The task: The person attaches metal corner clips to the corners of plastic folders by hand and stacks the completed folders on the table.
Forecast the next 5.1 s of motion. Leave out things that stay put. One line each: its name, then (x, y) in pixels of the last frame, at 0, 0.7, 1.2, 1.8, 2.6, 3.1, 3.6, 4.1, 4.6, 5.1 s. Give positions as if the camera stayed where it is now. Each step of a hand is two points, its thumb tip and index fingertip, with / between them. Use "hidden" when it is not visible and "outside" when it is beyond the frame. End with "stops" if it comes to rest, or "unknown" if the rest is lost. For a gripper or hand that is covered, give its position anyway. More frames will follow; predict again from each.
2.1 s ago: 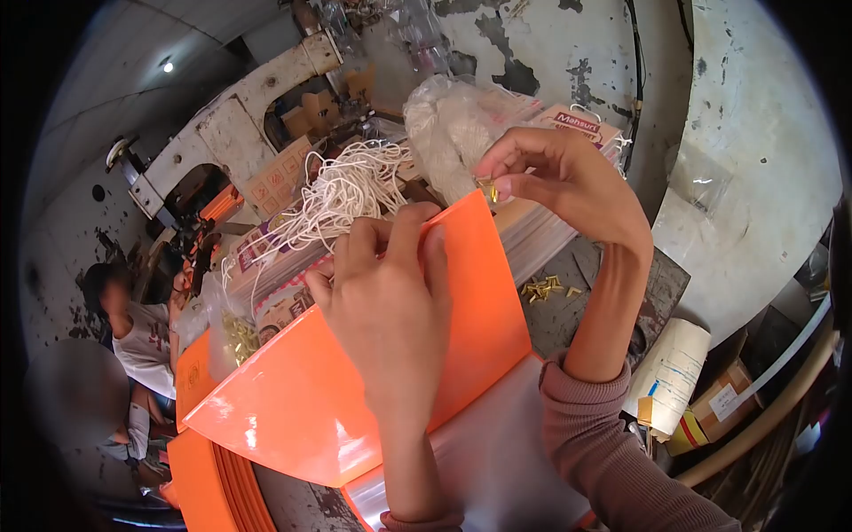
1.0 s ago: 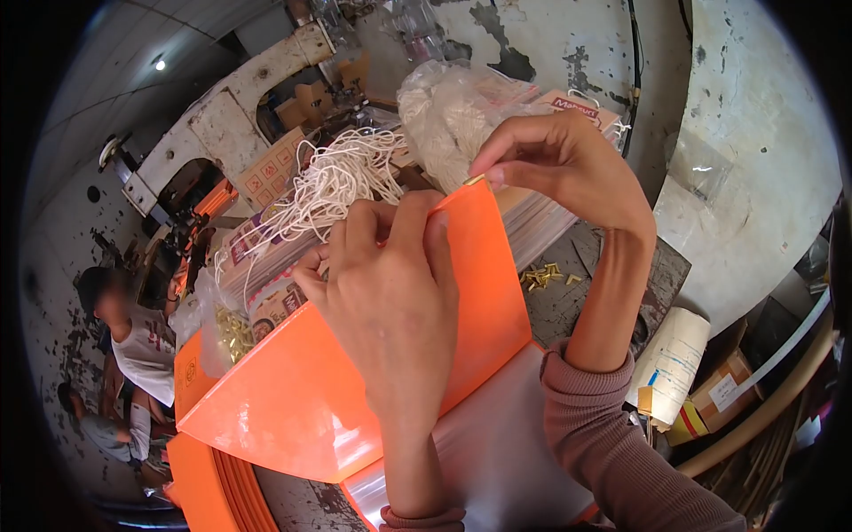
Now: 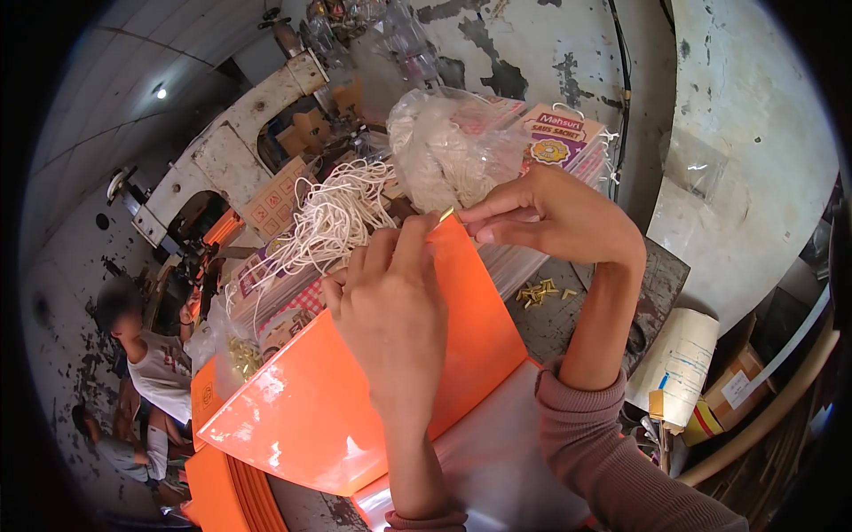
orange plastic folder: (446, 412) (441, 421) (434, 422) (434, 422) (421, 437) stops
gold metal corner clip: (450, 213) (421, 209) stops
gold metal corner clip: hidden hidden hidden (523, 388) (181, 418) (201, 412) (199, 413) (207, 413) stops
left hand: (422, 255)/(419, 232) (400, 268)/(373, 229) (329, 282)/(318, 263) (464, 439)/(444, 375) (186, 423)/(180, 412) (203, 416)/(197, 405) (199, 415)/(195, 405) (208, 412)/(205, 402) stops
right hand: (491, 236)/(466, 218) (678, 225)/(594, 165) (573, 293)/(568, 290) (532, 386)/(533, 372) (228, 370)/(227, 360) (242, 386)/(244, 374) (241, 387)/(244, 375) (251, 385)/(243, 365) stops

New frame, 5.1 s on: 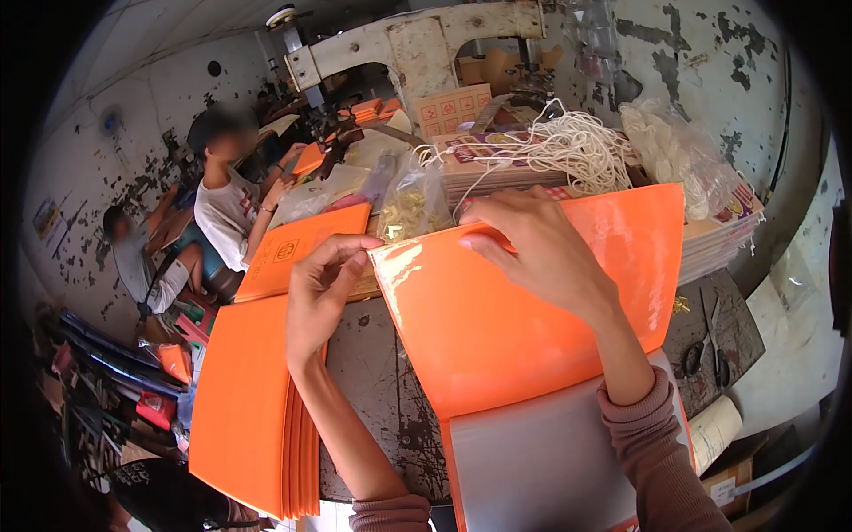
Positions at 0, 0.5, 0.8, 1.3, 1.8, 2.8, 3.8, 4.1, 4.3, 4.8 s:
orange plastic folder: (546, 383) (549, 383) (557, 386) (558, 383) (562, 387) (541, 304) (321, 210) (287, 210) (291, 224) (309, 247)
left hand: (362, 256)/(374, 241) (357, 270)/(369, 237) (252, 303)/(239, 246) outside/(430, 515) (459, 517)/(455, 505) (447, 396)/(432, 367) (399, 450)/(387, 437) (393, 448)/(384, 437) (388, 447)/(381, 436) (395, 445)/(384, 433)
right hand: (473, 245)/(474, 221) (479, 237)/(486, 221) (575, 234)/(574, 194) (705, 433)/(716, 421) (700, 415)/(703, 412) (663, 311)/(670, 292) (427, 214)/(420, 206) (321, 199)/(326, 195) (327, 213)/(331, 210) (343, 235)/(346, 233)

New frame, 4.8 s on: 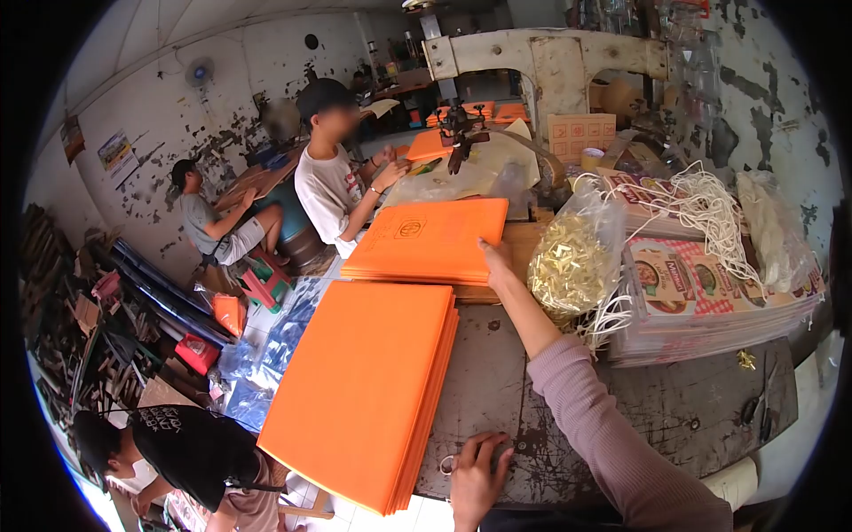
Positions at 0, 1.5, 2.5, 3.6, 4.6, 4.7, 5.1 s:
orange plastic folder: (357, 386) (367, 395) outside (724, 355) (695, 345) (690, 337) (718, 339)
left hand: (511, 450)/(503, 438) (399, 443)/(391, 429) unknown
right hand: (477, 235)/(477, 234) (703, 481)/(698, 480) outside/(668, 459) (768, 347)/(792, 310) (651, 440)/(674, 401) (648, 437)/(671, 396) (674, 448)/(691, 413)

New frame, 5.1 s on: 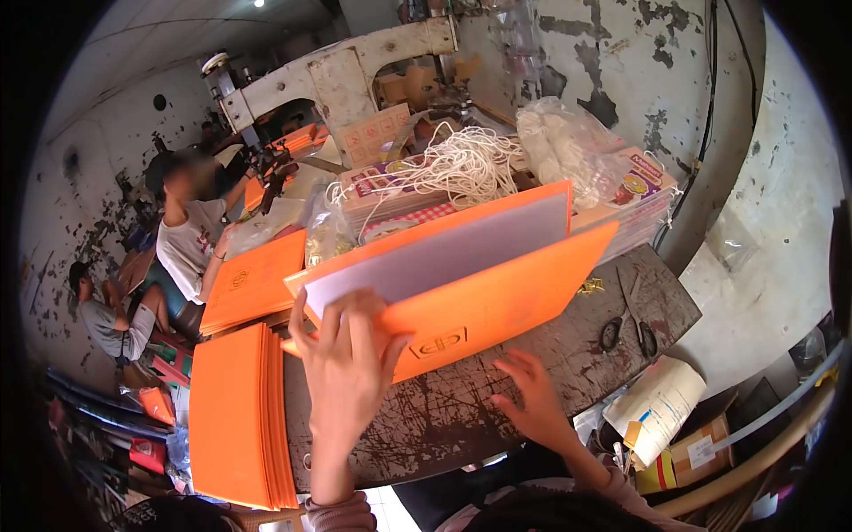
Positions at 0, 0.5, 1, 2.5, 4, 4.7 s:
orange plastic folder: (459, 293) (474, 355) (469, 351) (528, 284) (537, 297) (535, 302)
gold metal corner clip: hidden hidden hidden (569, 144) (566, 174) (565, 176)
left hand: (400, 334)/(373, 306) (487, 497)/(483, 471) (484, 520)/(482, 488) (526, 184)/(518, 147) (550, 191)/(549, 172) (551, 187)/(549, 177)
right hand: (493, 402)/(497, 364) (621, 304)/(623, 296) (604, 294)/(601, 284) (568, 150)/(565, 133) (574, 179)/(569, 174) (575, 200)/(566, 188)

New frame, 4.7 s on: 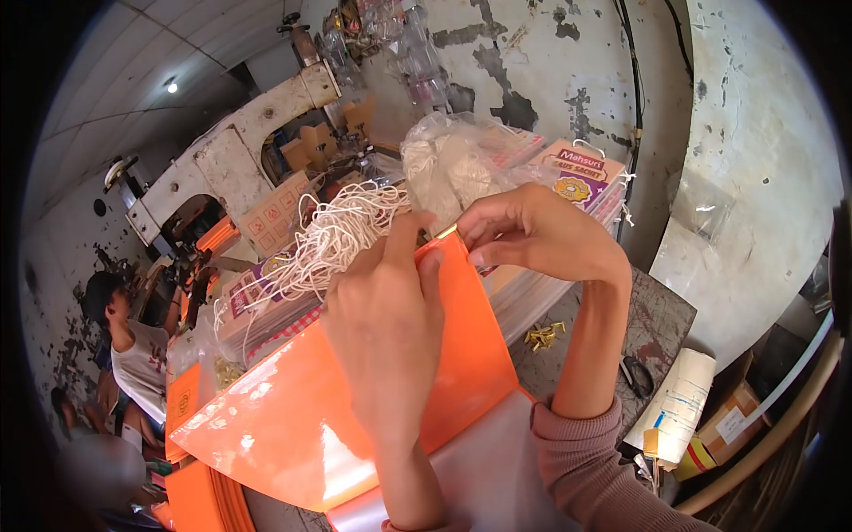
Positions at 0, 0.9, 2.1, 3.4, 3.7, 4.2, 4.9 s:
orange plastic folder: (439, 442) (426, 455) (552, 499) (437, 450) (435, 448) (436, 442) (425, 441)
gold metal corner clip: hidden hidden (584, 364) (634, 491) stops
left hand: (428, 259)/(419, 244) (411, 269)/(380, 226) (484, 302)/(494, 278) (599, 530)/(622, 490) (598, 530)/(622, 489) outside/(622, 491) outside/(627, 496)
right hand: (478, 259)/(459, 246) (546, 213)/(527, 153) (593, 367)/(593, 359) (636, 493)/(637, 485) (634, 493)/(634, 485) (628, 499)/(630, 485) (621, 511)/(620, 476)

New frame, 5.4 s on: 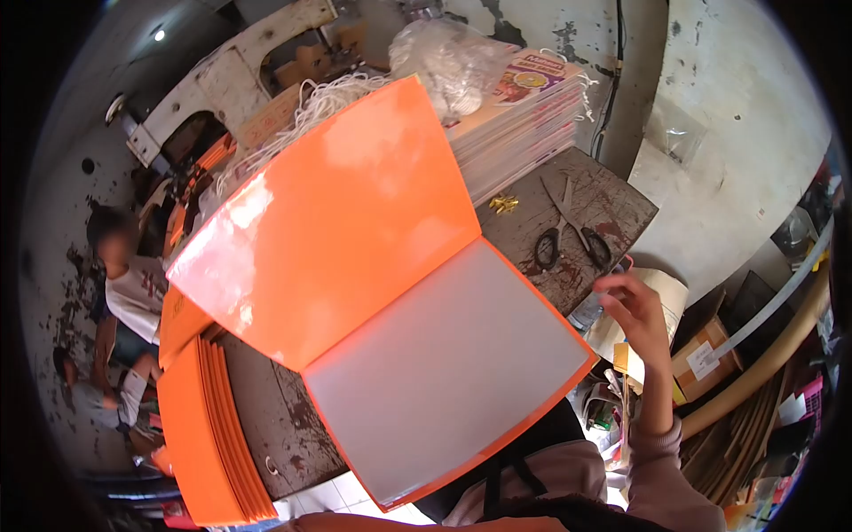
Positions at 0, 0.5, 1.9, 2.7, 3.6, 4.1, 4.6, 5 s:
gold metal corner clip: hidden hidden (377, 488) (387, 508) (390, 505) (384, 508) (391, 506) (394, 506)
left hand: outside outside (385, 498)/(369, 472) (391, 515)/(382, 515) (390, 511)/(388, 511) (367, 518)/(377, 497) (377, 508)/(391, 480) (384, 516)/(397, 478)
right hand: (601, 299)/(600, 287) (516, 210)/(507, 200) (374, 483)/(358, 472) (410, 494)/(369, 466) unknown

